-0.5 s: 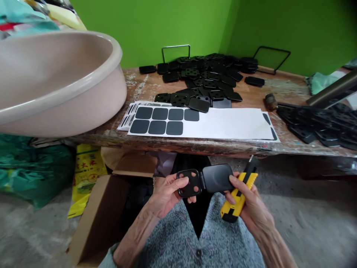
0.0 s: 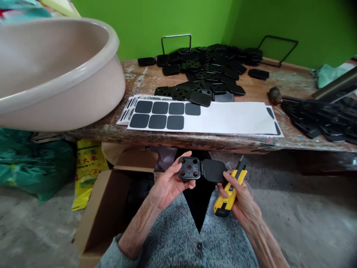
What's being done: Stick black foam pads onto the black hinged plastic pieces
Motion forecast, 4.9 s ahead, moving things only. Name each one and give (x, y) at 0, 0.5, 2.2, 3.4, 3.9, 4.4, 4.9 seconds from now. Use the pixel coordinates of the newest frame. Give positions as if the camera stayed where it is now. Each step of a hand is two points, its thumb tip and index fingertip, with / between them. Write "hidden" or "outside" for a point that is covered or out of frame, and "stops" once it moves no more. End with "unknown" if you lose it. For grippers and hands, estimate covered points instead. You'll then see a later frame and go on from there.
yellow utility knife: (230, 190) hidden (210, 177) (214, 189) (224, 194) (221, 199) (224, 136)
black hinged plastic piece: (202, 170) (198, 170) hidden (183, 172) (186, 176) (187, 179) (197, 118)

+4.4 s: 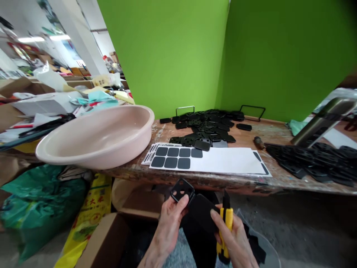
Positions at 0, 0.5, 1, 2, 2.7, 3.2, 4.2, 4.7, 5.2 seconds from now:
yellow utility knife: (225, 229) (223, 173) (221, 142) (217, 138) (211, 189) (242, 196) (234, 219) (232, 216) (227, 221)
black hinged plastic piece: (195, 204) (202, 161) (205, 137) hidden (209, 138) stops
black hinged plastic piece: (165, 121) (165, 121) (165, 121) (197, 138) (198, 172) (199, 196) (204, 203) (206, 208) (210, 211)
left hand: (189, 194)/(191, 188) (178, 166)/(179, 165) (173, 119)/(171, 119) (196, 121)/(195, 120) (197, 163)/(201, 160) (197, 184)/(212, 195) (194, 195)/(196, 192) (197, 197)/(198, 191) (209, 201)/(202, 190)

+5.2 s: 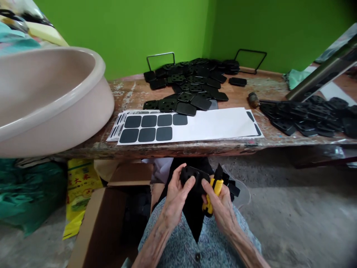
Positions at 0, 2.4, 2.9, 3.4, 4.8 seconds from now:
yellow utility knife: (214, 192) (156, 89) (186, 151) (216, 189) (241, 188)
black hinged plastic piece: (158, 84) (150, 88) (171, 150) (191, 189) (205, 182)
right hand: (203, 181)/(205, 189) (153, 88)/(155, 87) (181, 157)/(158, 135) (219, 187)/(192, 169) (228, 178)/(230, 178)

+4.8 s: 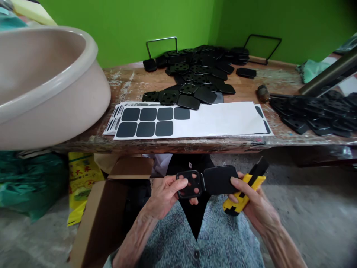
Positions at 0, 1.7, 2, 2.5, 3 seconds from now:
yellow utility knife: (245, 190) hidden (204, 214) (213, 202) (203, 177)
black hinged plastic piece: (206, 182) (178, 183) (177, 184) (174, 189) (168, 199)
left hand: (189, 180)/(198, 178) (174, 157)/(184, 160) (174, 162)/(184, 161) (176, 159)/(182, 167) (175, 167)/(180, 169)

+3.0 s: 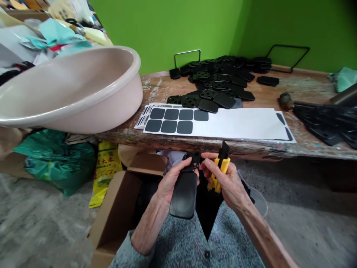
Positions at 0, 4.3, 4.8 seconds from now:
yellow utility knife: (219, 170) hidden (242, 125)
black hinged plastic piece: (175, 74) (178, 50) (207, 83)
left hand: (193, 159)/(198, 162) (181, 64)/(180, 66) (191, 92)/(199, 92)

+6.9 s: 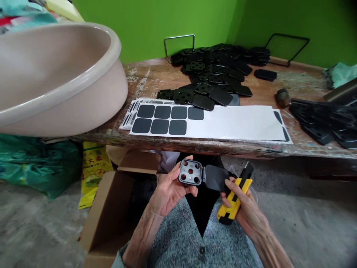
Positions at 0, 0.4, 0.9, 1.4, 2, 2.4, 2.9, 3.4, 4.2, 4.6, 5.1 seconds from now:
yellow utility knife: hidden (230, 203) (228, 203) (225, 205) (221, 208) (220, 191) (198, 188) (214, 172) (211, 196) (214, 190) (206, 185)
black hinged plastic piece: (204, 176) (200, 177) (197, 178) (198, 177) (195, 179) (178, 174) (184, 178) (177, 182) (180, 177) (178, 174) (177, 175)
left hand: (181, 168)/(192, 157) (179, 167)/(191, 159) (176, 165)/(189, 157) (175, 163)/(188, 156) (179, 169)/(185, 155) (182, 169)/(185, 158) (183, 178)/(189, 161) (181, 181)/(186, 170) (161, 163)/(170, 156) (159, 163)/(163, 157) (170, 166)/(174, 161)

